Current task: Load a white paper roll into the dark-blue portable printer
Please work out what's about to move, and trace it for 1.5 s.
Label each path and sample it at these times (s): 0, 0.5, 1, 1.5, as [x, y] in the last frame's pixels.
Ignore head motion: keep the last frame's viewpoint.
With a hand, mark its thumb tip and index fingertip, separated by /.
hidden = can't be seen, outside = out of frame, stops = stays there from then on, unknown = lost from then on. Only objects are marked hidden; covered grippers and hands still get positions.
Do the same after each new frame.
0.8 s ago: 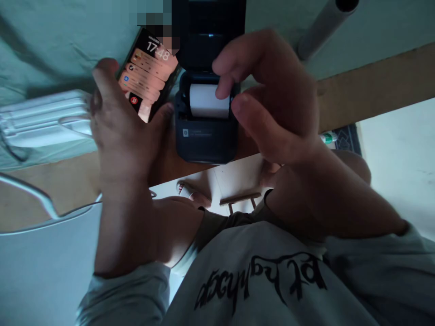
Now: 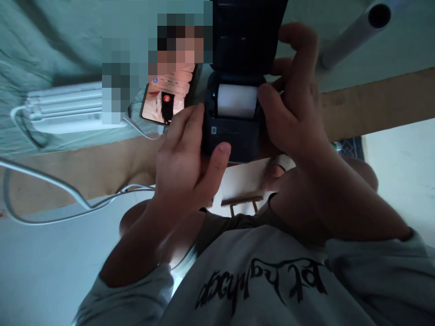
dark-blue portable printer: [235, 110] [236, 114] [253, 111] [234, 122]
left hand: [226, 152]/[204, 105] [232, 165]/[209, 106] [258, 177]/[210, 93] [223, 151]/[212, 103]
right hand: [267, 92]/[279, 35] [268, 95]/[266, 48] unknown

